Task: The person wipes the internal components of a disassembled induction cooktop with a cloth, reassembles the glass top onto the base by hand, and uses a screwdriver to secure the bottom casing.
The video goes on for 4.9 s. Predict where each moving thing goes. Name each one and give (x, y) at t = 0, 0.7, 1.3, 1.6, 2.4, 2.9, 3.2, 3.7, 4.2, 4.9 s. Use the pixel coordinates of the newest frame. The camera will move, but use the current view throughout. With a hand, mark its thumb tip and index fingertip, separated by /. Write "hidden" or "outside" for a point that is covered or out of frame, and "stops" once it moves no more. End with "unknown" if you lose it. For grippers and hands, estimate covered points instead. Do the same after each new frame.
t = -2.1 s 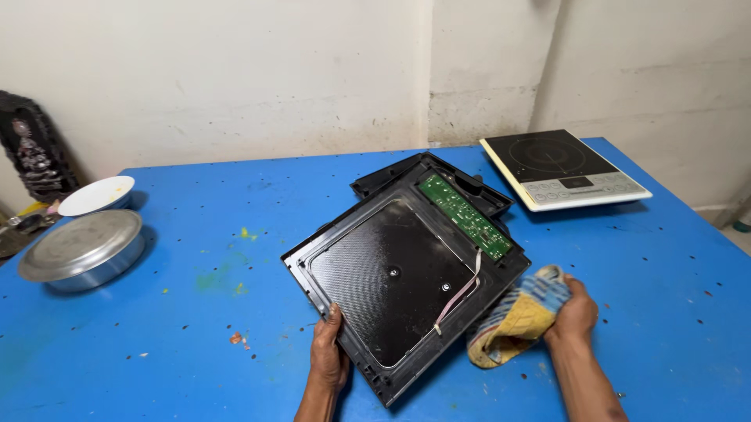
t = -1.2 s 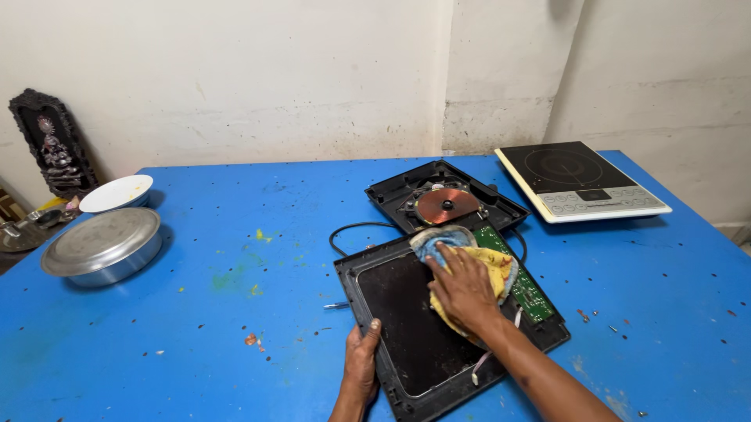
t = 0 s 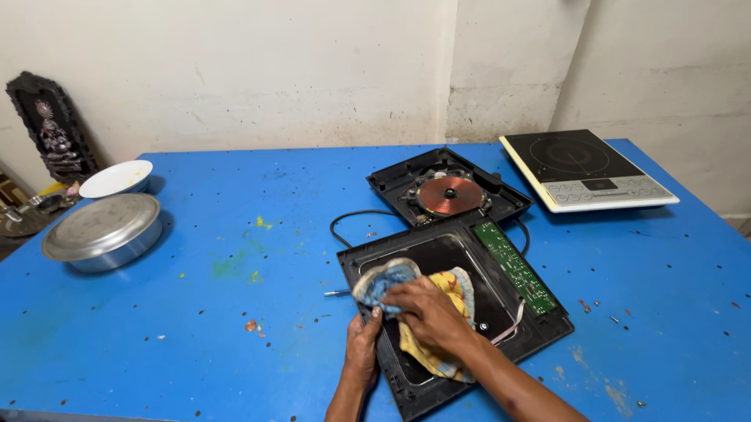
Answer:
yellow and blue cloth: (422, 311) (455, 288) (473, 279) (457, 314) (475, 286) (487, 283) (493, 283) (510, 296) (558, 344) (540, 343)
left hand: (376, 309)/(389, 305) (377, 310)/(388, 309) (380, 309)/(389, 311) (379, 308)/(388, 306) (392, 317)/(392, 307) (389, 320)/(388, 309) (389, 319)/(390, 311) (390, 320)/(388, 314) stops
right hand: (400, 320)/(383, 302) (440, 277)/(423, 271) (452, 271)/(443, 267) (435, 327)/(419, 321) (454, 273)/(441, 258) (470, 257)/(464, 252) (470, 256)/(464, 253) (493, 296)/(478, 281) (529, 308)/(519, 297) (517, 313)/(491, 309)

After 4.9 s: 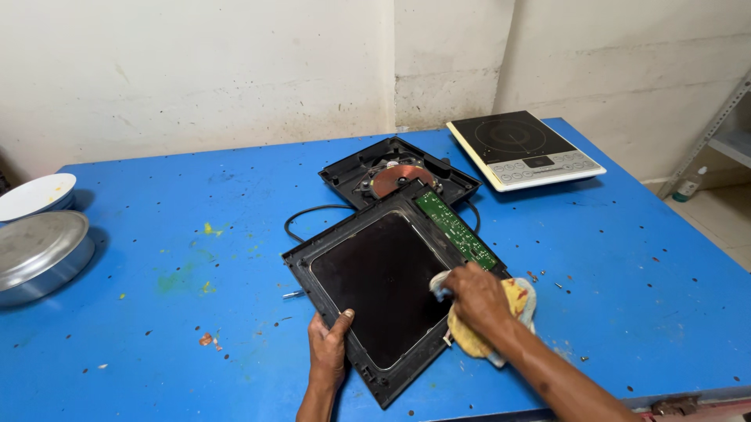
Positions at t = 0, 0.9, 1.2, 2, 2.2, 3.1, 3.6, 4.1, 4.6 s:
black glass cooktop top panel: (397, 287) (395, 287) (397, 287) (394, 286) (392, 284) (398, 289) (410, 295) stops
yellow and blue cloth: (487, 314) (470, 320) (464, 335) (450, 280) (431, 239) (432, 259) (454, 249) (338, 252) (375, 243)
right hand: (464, 289)/(441, 288) (434, 331)/(417, 327) (440, 319)/(418, 313) (427, 234)/(426, 222) (407, 226)/(402, 193) (421, 230)/(417, 219) (451, 213)/(450, 198) (327, 270)/(324, 249) (365, 244)/(374, 229)

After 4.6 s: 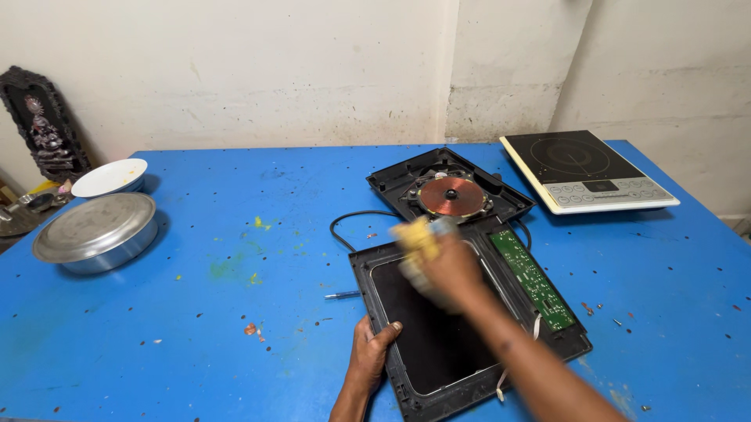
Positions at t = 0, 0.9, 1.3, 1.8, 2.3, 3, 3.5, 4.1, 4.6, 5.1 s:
yellow and blue cloth: (427, 253) (401, 363) (464, 370) (440, 391) (586, 349) (564, 341) (495, 221) (501, 243) (534, 264) (525, 244)
left hand: (395, 325)/(396, 318) (370, 311)/(380, 314) (395, 323)/(398, 315) (398, 321)/(399, 314) (394, 318)/(396, 312) (392, 317)/(395, 311) (395, 319)/(398, 311) (398, 323)/(402, 317) stops
right hand: (417, 254)/(428, 238) (404, 406)/(395, 375) (507, 397)/(480, 379) outside/(431, 412) (619, 342)/(614, 314) (556, 365)/(558, 337) (493, 228)/(499, 204) (484, 244)/(497, 245) (530, 244)/(535, 257) (513, 258)/(523, 235)

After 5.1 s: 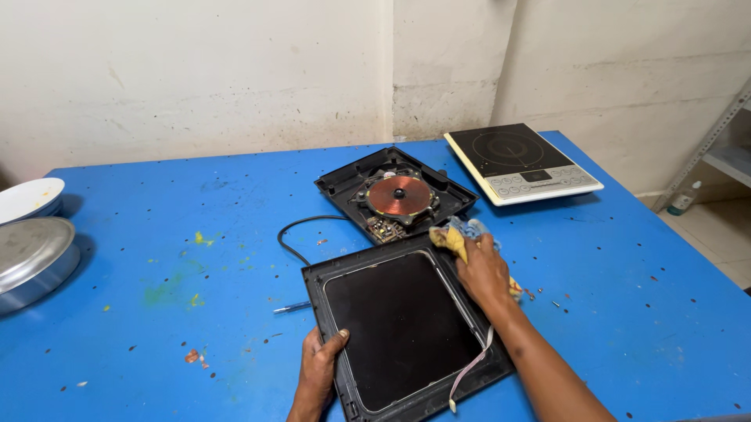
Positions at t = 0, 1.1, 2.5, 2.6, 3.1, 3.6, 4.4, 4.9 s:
black glass cooktop top panel: (413, 324) (260, 250) (182, 283) (182, 283) (179, 290) (153, 285) (186, 306) (173, 315)
yellow and blue cloth: (469, 244) (623, 296) (599, 303) stops
left hand: (347, 334)/(350, 331) (185, 306)/(186, 303) (111, 344)/(114, 352) (112, 345)/(113, 353) (105, 355)/(110, 361) (79, 362)/(90, 362) (129, 370)/(134, 368) (117, 389)/(120, 400)
right hand: (459, 259)/(467, 236) (532, 257)/(552, 232) (331, 259)/(327, 252) (354, 242)/(362, 234) (383, 261)/(386, 252) (386, 288)/(386, 289) (488, 271)/(480, 257) (385, 259)/(382, 248)

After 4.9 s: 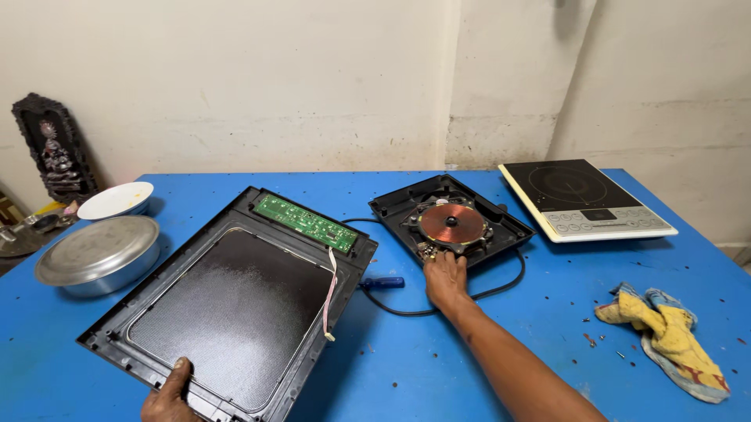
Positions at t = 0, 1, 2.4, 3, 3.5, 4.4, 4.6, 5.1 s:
black glass cooktop top panel: (237, 307) (236, 306) (271, 294) (371, 287) (404, 227) (415, 198) (439, 190) (490, 173)
black cooktop base with copper coil: (451, 224) (458, 229) (446, 357) (449, 370) stops
left hand: (186, 368)/(187, 379) (181, 364)/(185, 368) (201, 346)/(212, 345) (289, 310)/(294, 309) (313, 240)/(322, 243) (325, 247)/(322, 253) (352, 253)/(353, 252) (392, 289)/(378, 274)
right hand: (434, 275)/(432, 264) (507, 243)/(508, 232) outside/(522, 397) (521, 277)/(520, 249) (542, 228)/(525, 206) (604, 246)/(577, 207) (527, 259)/(529, 232) (537, 195)/(541, 184)

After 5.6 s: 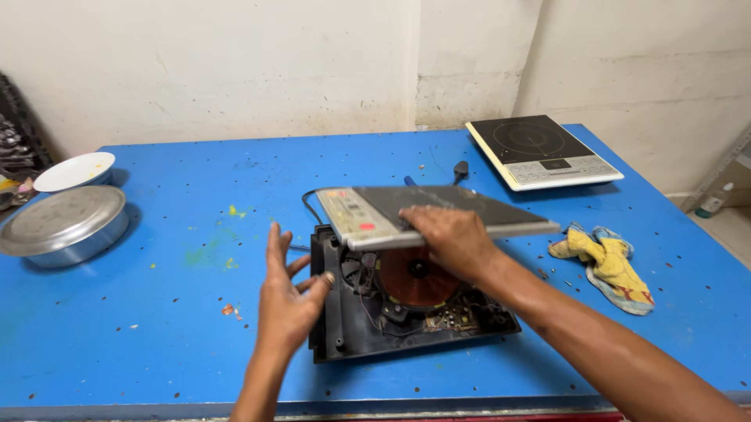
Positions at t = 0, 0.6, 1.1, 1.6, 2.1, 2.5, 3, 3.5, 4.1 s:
black glass cooktop top panel: (425, 215) (414, 247) (418, 243) stops
left hand: (329, 276)/(271, 225) (341, 303)/(317, 246) (339, 275)/(351, 252) (343, 269)/(350, 245) (343, 275)/(351, 251) (344, 278)/(352, 254) stops
right hand: (424, 233)/(407, 212) (387, 271)/(375, 250) (390, 274)/(380, 238) (466, 275)/(469, 263) (442, 299)/(440, 293) (440, 310)/(437, 310) (448, 299)/(446, 294) (443, 304)/(447, 297) (443, 295)/(458, 305)

